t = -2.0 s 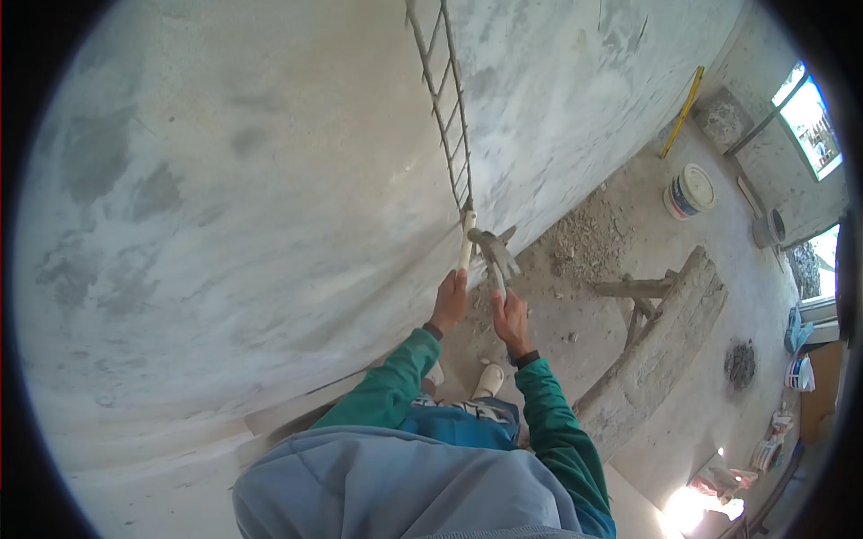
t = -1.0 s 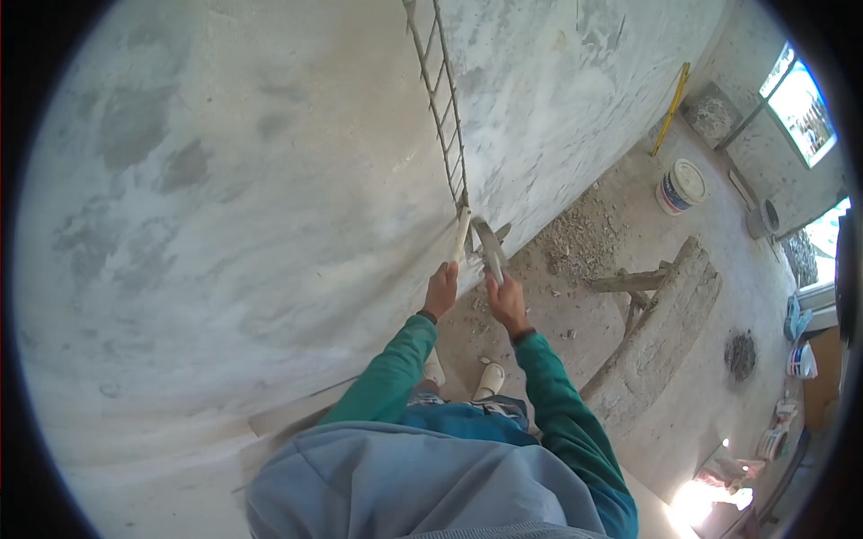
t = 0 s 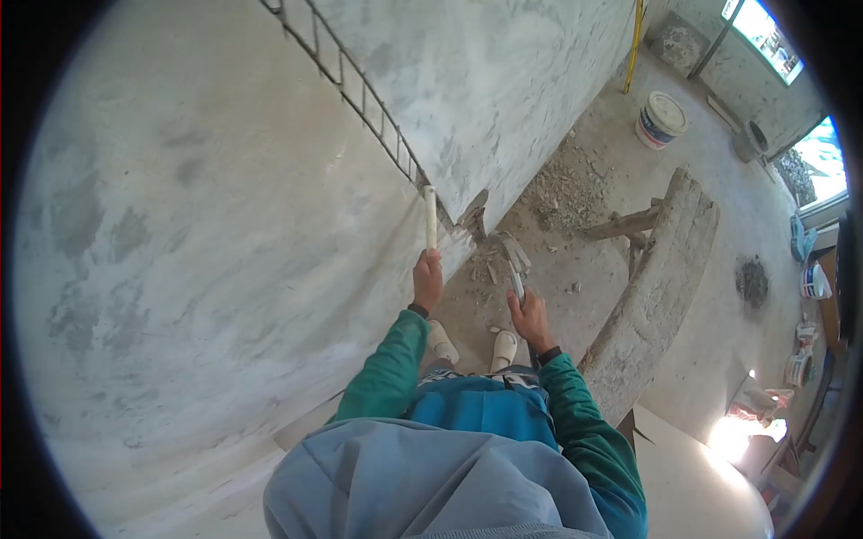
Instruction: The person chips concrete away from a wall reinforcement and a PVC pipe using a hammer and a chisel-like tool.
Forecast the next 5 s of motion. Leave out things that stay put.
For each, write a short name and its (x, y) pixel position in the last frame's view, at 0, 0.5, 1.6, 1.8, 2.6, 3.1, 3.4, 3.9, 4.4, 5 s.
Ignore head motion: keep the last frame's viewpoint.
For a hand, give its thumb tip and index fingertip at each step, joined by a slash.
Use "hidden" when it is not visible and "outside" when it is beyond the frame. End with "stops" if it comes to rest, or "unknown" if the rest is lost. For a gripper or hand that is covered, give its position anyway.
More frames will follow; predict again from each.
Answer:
steel claw hammer: (516, 279) (544, 268) (549, 244) (482, 223) (501, 239) (509, 225) (561, 271) (512, 233) (525, 223) (554, 268)
chisel tool with white pipe handle: (431, 225) (435, 231) (431, 219) (430, 220) (432, 223) (426, 219) (423, 217) (422, 215) (455, 213) (426, 213)
left hand: (434, 251)/(437, 261) (434, 255)/(431, 266) (435, 244)/(443, 257) (432, 246)/(445, 260) (431, 250)/(427, 256) (430, 251)/(422, 253) (422, 249)/(416, 252) (424, 245)/(420, 252) (453, 249)/(459, 258) (427, 243)/(428, 252)
right hand: (509, 294)/(517, 298) (537, 282)/(523, 276) (509, 240)/(495, 238) (475, 236)/(482, 235) (483, 248)/(478, 254) (508, 239)/(503, 251) (530, 275)/(515, 265) (486, 248)/(482, 246) (518, 239)/(511, 251) (527, 276)/(506, 270)

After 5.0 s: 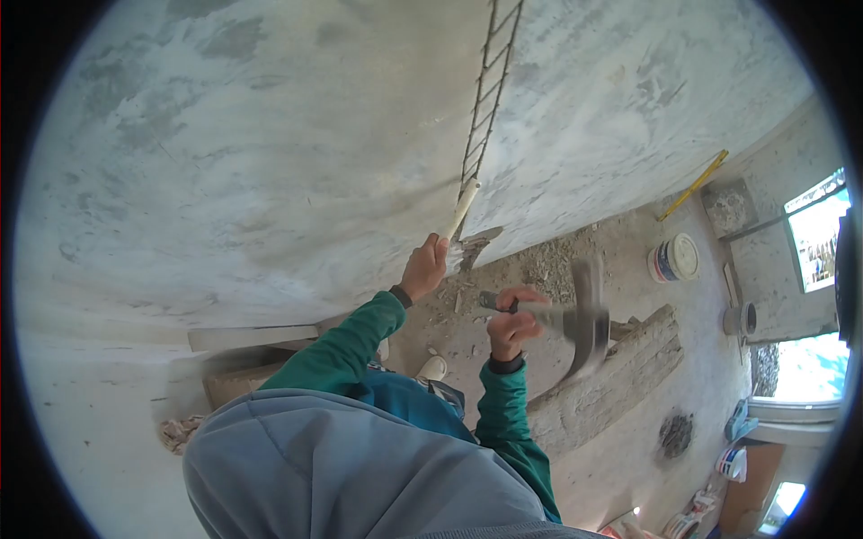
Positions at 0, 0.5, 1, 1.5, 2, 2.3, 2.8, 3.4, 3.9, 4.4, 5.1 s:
steel claw hammer: (553, 317) (565, 316) (595, 305) (545, 262) (540, 271) (502, 243) (533, 264) (514, 239) (507, 257) (528, 275) (515, 269)
chisel tool with white pipe handle: (458, 214) (459, 214) (463, 216) (470, 237) (466, 216) (461, 217) (464, 215) (461, 215) (481, 255) (460, 221) (460, 220)
left hand: (445, 239)/(438, 247) (446, 239)/(443, 248) (455, 244)/(457, 257) (461, 262)/(469, 280) (452, 244)/(449, 254) (454, 241)/(458, 256) (450, 242)/(449, 254) (447, 243)/(449, 258) (471, 261)/(481, 280) (447, 245)/(445, 258) (446, 245)/(447, 259)
right hand: (530, 311)/(511, 297) (538, 305)/(508, 287) (569, 299)/(541, 290) (529, 271)/(514, 286) (523, 282)/(506, 287) (496, 257)/(489, 263) (522, 274)/(504, 288) (499, 255)/(489, 271) (496, 263)/(495, 275) (519, 284)/(502, 299) (493, 270)/(479, 277)

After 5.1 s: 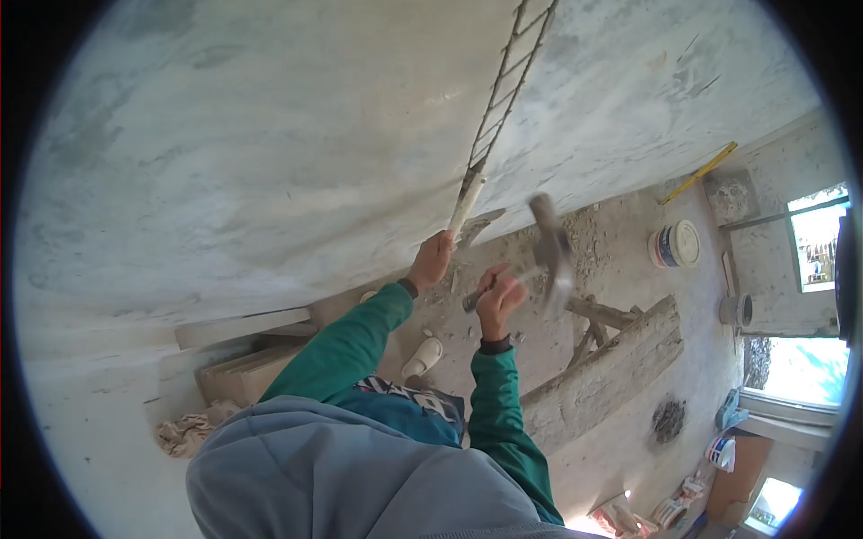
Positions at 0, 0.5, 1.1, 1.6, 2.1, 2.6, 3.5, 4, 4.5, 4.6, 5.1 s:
steel claw hammer: (529, 271) (494, 281) (547, 291) (533, 275) (503, 244) (463, 262) (508, 307) (493, 417) (522, 437) (519, 435) (527, 369)
chisel tool with white pipe handle: (464, 208) (461, 273) (454, 216) (462, 221) (455, 216) (433, 235) (409, 296) (426, 281) (442, 266) (433, 277) (439, 262)
left hand: (448, 235)/(449, 250) (446, 291)/(448, 302) (438, 241)/(434, 244) (448, 229)/(456, 249) (439, 229)/(443, 251) (427, 227)/(429, 247) (391, 313)/(382, 304) (363, 319)/(371, 309) (426, 292)/(424, 283) (419, 296)/(413, 286) (411, 278)/(412, 262)
right hand: (505, 272)/(488, 276) (489, 294)/(480, 298) (537, 297)/(515, 288) (528, 279)/(510, 288) (498, 262)/(490, 265) (484, 261)/(458, 283) (493, 335)/(497, 343) (482, 432)/(481, 434) (503, 443)/(500, 446) (502, 441)/(501, 442) (505, 388)/(503, 387)

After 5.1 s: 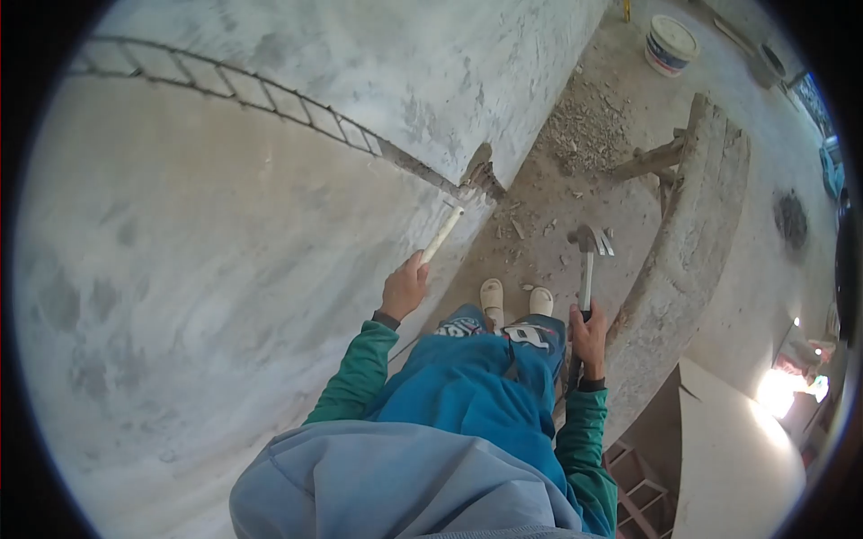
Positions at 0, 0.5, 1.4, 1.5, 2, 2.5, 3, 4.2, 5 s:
steel claw hammer: (588, 275) (514, 227) (503, 211) (503, 203) (447, 219) (479, 168) (483, 140) (495, 113) (488, 128)
chisel tool with white pipe handle: (440, 237) (415, 207) (417, 194) (412, 198) (409, 216) (411, 205) (420, 185) (421, 170) (417, 176)
left hand: (425, 268)/(419, 254) (405, 243)/(400, 225) (408, 232)/(398, 216) (406, 234)/(395, 221) (404, 238)/(394, 225) (410, 246)/(408, 241) (441, 215)/(433, 215) (449, 188)/(456, 192) (448, 194)/(454, 198)
right hand: (575, 308)/(577, 307) (503, 246)/(504, 253) (495, 231)/(493, 240) (498, 225)/(499, 229) (446, 235)/(450, 255) (471, 199)/(480, 196) (490, 157)/(493, 163) (487, 159)/(492, 157) (497, 150)/(505, 155)

